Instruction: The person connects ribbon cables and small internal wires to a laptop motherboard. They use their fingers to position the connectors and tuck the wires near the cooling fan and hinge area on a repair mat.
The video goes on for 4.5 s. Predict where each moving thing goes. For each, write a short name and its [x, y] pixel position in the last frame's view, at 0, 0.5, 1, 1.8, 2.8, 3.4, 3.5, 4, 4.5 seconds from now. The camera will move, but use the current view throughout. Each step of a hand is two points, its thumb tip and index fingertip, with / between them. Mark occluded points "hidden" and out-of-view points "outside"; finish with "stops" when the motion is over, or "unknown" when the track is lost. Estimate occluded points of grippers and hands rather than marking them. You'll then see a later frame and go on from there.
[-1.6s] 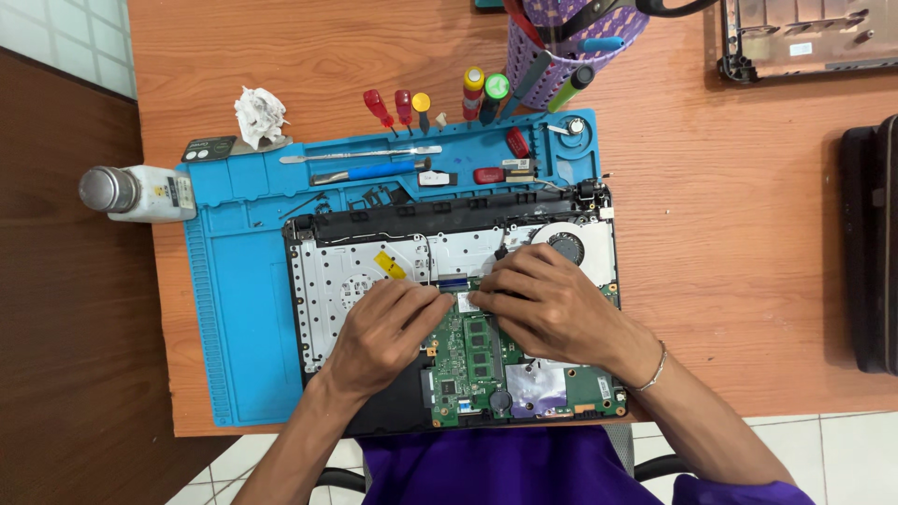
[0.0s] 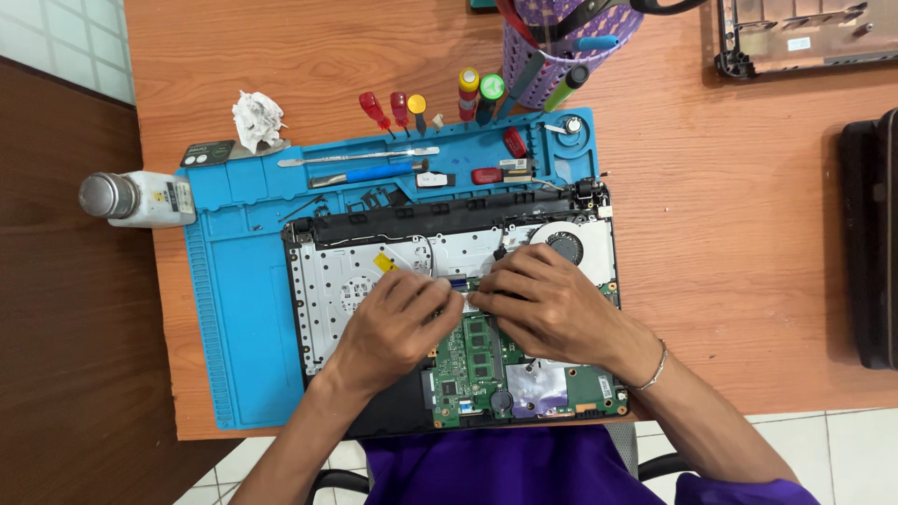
left hand: [441, 318]/[452, 298] [439, 315]/[451, 298] [423, 305]/[442, 295] [433, 316]/[446, 296] [451, 296]/[434, 300] [447, 298]/[438, 298] [447, 297]/[434, 298] [447, 294]/[430, 297] [415, 322]/[411, 311]

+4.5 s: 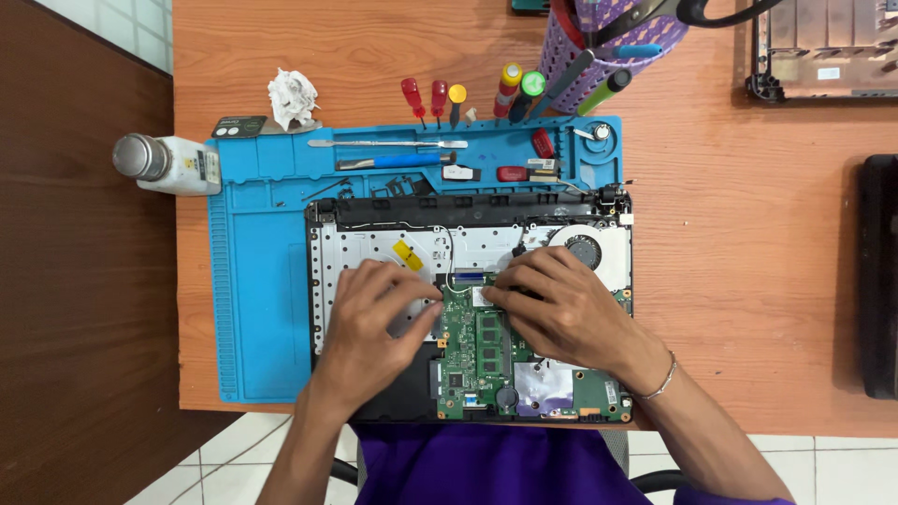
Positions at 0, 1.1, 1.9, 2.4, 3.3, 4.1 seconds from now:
left hand: [436, 311]/[433, 300] [432, 319]/[457, 298] [435, 314]/[455, 298] [439, 311]/[463, 293] stops

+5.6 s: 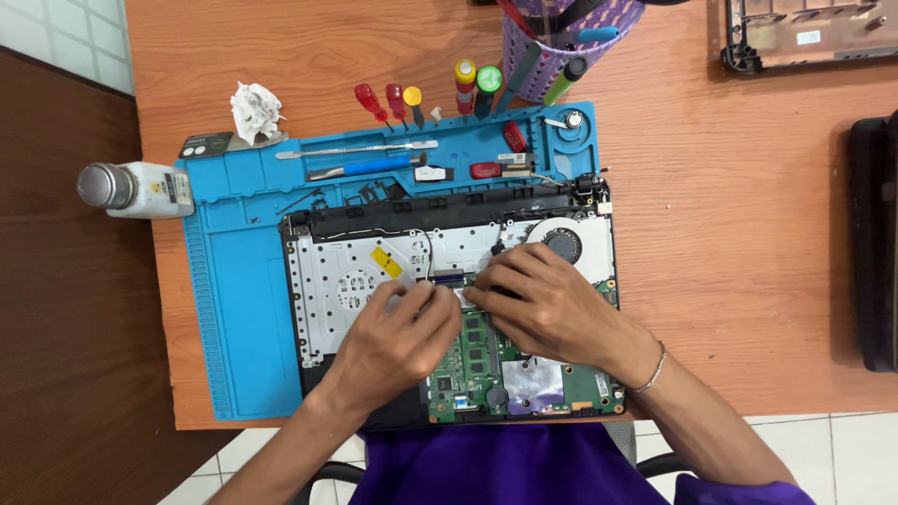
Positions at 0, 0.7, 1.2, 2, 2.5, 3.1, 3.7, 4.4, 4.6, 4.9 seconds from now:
left hand: [437, 321]/[444, 305] [442, 294]/[428, 290] [447, 295]/[433, 289] [446, 299]/[433, 288] [444, 301]/[432, 293] [438, 333]/[444, 302] [440, 333]/[448, 304] [450, 334]/[443, 310] [446, 337]/[444, 305] [434, 301]/[427, 295]

